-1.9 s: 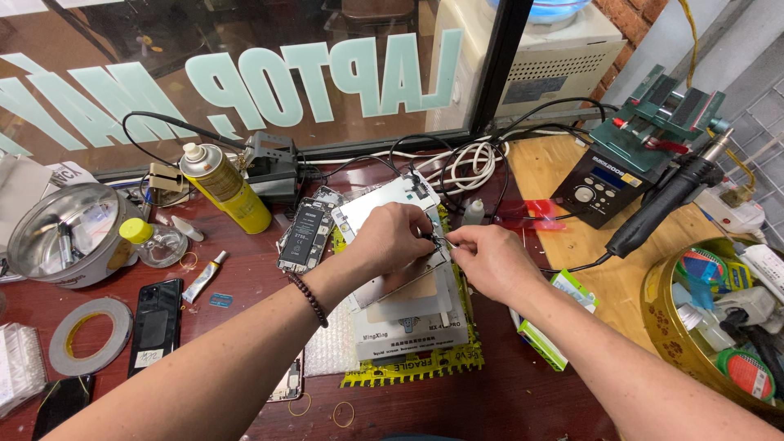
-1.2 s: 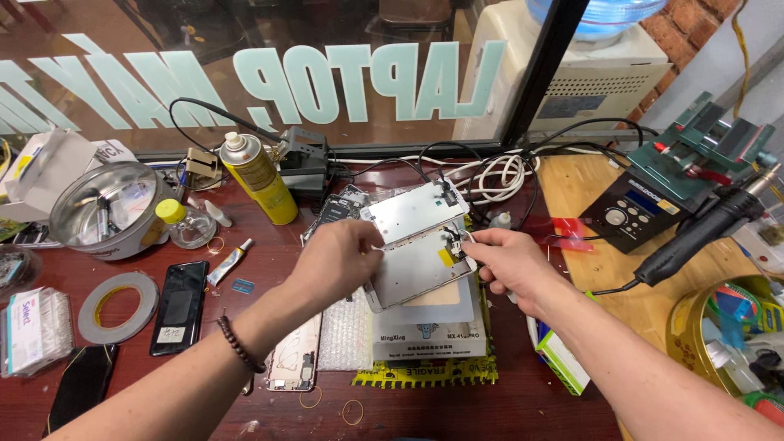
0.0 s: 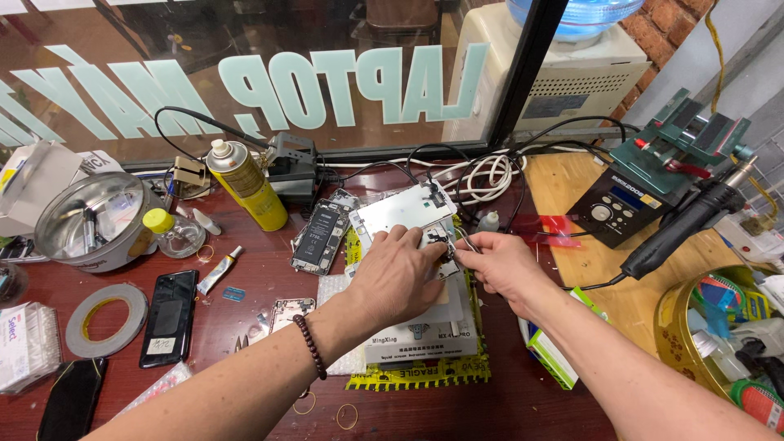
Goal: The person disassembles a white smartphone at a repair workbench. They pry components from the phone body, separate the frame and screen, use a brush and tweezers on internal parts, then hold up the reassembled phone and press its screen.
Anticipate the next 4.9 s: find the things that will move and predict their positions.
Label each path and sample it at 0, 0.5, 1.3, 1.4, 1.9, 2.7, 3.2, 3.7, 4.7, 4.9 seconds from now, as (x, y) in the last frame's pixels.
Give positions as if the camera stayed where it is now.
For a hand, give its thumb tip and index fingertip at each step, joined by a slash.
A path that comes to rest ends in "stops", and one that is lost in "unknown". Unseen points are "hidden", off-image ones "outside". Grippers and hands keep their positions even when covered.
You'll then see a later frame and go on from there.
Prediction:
white phone screen with yellow tab: (423, 260) (423, 259) (400, 239) (397, 230) (388, 222) (391, 215) (394, 223) (396, 227) (395, 242) (397, 241)
curved metal tweezers: (473, 250) (485, 266) (507, 237) (508, 237) (503, 243) (485, 252) (486, 231) (501, 162) (481, 182) (485, 182)
left hand: (436, 282)/(439, 250) (444, 291)/(443, 249) (432, 211)/(430, 199) (407, 180)/(429, 190) (374, 163)/(430, 177) (378, 159)/(435, 172) (378, 164)/(440, 174) (383, 165)/(438, 180) (391, 182)/(444, 200) (393, 183)/(444, 200)
right hand: (458, 255)/(456, 252) (463, 255)/(459, 256) (492, 205)/(479, 213) (491, 207)/(482, 214) (486, 217)/(481, 223) (469, 227)/(460, 231) (473, 209)/(458, 210) (481, 172)/(471, 165) (459, 198)/(456, 183) (462, 197)/(459, 183)

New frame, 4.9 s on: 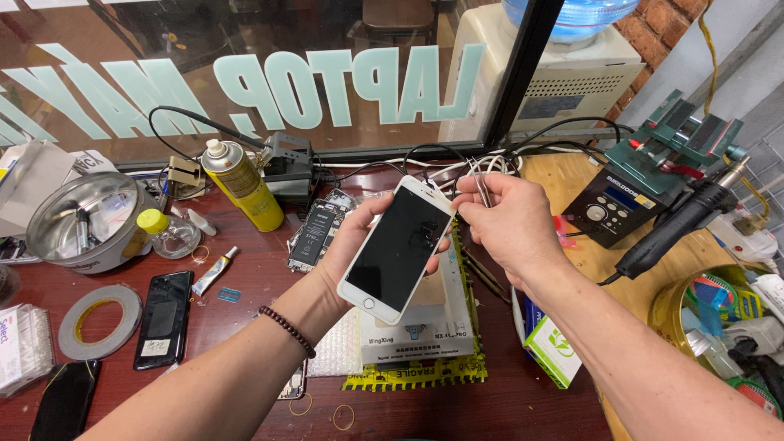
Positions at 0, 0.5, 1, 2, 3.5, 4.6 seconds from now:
white phone screen with yellow tab: (397, 249) (396, 249) (397, 249) (402, 233) stops
left hand: (393, 191)/(443, 209) (393, 191)/(446, 209) (395, 191)/(447, 209) (396, 178)/(443, 193) (405, 181)/(450, 196) (392, 180)/(435, 192)
right hand: (461, 205)/(457, 191) (460, 205)/(457, 190) (464, 205)/(457, 189) (470, 194)/(466, 181) (451, 204)/(454, 192) (447, 196)/(448, 192)

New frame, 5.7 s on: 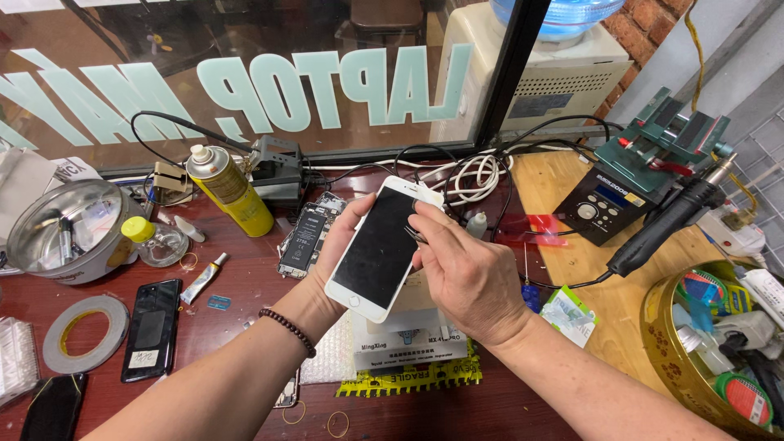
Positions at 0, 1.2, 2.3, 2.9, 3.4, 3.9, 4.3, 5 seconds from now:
white phone screen with yellow tab: (383, 249) (388, 252) (387, 246) (389, 254) (417, 260) (424, 258) (423, 264) (398, 267)
curved metal tweezers: (419, 236) (456, 207) (493, 325) (487, 329) stops
small black flex cable: hidden hidden hidden hidden hidden (455, 229) (442, 239) (413, 251)
left hand: (373, 194)/(405, 203) (382, 193)/(436, 215) (376, 186)/(434, 208) (400, 205)/(430, 224) (454, 267)/(446, 240) (457, 269)/(441, 234) (449, 288)/(420, 241) (414, 296)/(394, 267)
right hand: (425, 244)/(416, 220) (461, 210)/(460, 191) (482, 306)/(491, 300) (487, 252)/(487, 254) (482, 220)/(466, 233) (467, 244)/(454, 231) (454, 255)/(441, 240) (494, 262)/(492, 256)

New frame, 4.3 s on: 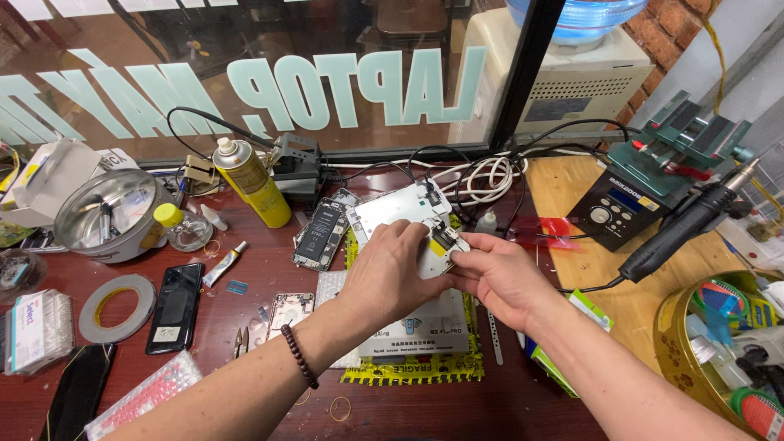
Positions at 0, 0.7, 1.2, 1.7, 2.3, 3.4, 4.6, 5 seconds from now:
white phone screen with yellow tab: (426, 260) (402, 260) (392, 274) (397, 276) (396, 277) (394, 277) (369, 289) (369, 288)
curved metal tweezers: (494, 333) (494, 333) (490, 321) (475, 243) (445, 235) (433, 232) (382, 244) (384, 244)
small black flex cable: (446, 236) (418, 247) (423, 252) (423, 247) (418, 244) (421, 247) (412, 254) (412, 256)
left hand: (450, 282)/(424, 237) (416, 290)/(399, 262) (440, 269)/(435, 240) (425, 255)/(419, 241) (419, 251)/(414, 242) (412, 246)/(410, 238) (401, 251)/(402, 245) (400, 250)/(401, 245)
right hand: (457, 253)/(446, 238) (503, 265)/(501, 259) (486, 305)/(489, 294) (466, 251)/(467, 245) (448, 255)/(441, 242) (443, 254)/(438, 244) (424, 264)/(422, 259) (423, 264)/(420, 260)

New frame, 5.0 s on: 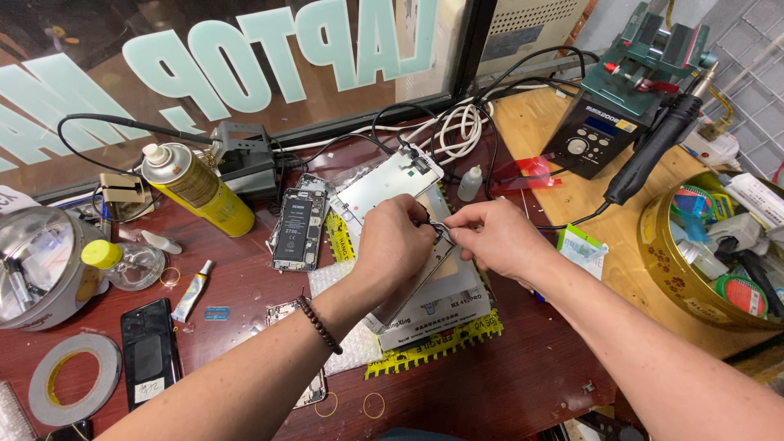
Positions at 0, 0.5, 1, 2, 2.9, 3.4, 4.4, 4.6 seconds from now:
white phone screen with yellow tab: (408, 274) (406, 271) (390, 251) stops
white phone screen with silver backplate: (387, 185) (387, 185) (387, 185) (387, 185) (387, 185) (387, 177) (222, 234) (150, 278)
curved metal tweezers: (448, 229) (451, 231) (500, 238) (491, 211) (480, 218) (485, 202) (334, 182) (258, 199)
small black flex cable: (437, 229) (434, 225) (427, 218) (385, 184) (383, 183) (383, 182) (212, 244) (136, 286)
left hand: (426, 227)/(421, 221) (422, 225)/(419, 222) (416, 210)/(410, 203) (370, 168)/(372, 164) (365, 235)/(349, 239) (342, 189)/(344, 188) (173, 274)/(178, 269) (109, 325)/(117, 317)
right hand: (451, 234)/(443, 231) (451, 232)/(441, 226) (475, 210)/(464, 205) (472, 188)/(462, 185) (454, 228)/(453, 225) (462, 199)/(465, 206) (296, 165)/(290, 170) (216, 187)/(220, 196)

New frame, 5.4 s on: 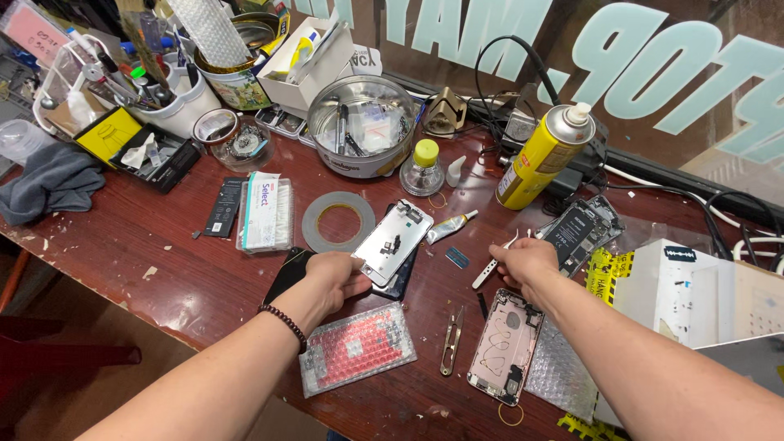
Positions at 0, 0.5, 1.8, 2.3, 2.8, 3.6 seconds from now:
white phone screen with yellow tab: (747, 363) (747, 363) (731, 397) outside outside outside
white phone screen with silver backplate: (392, 243) (399, 246) (582, 353) stops
small black flex cable: (391, 246) (396, 248) (545, 349) stops
left hand: (359, 262)/(361, 260) (361, 255)/(360, 261) (751, 409)/(748, 395) outside outside outside
right hand: (492, 250)/(507, 257) (498, 248)/(501, 253) outside outside outside outside

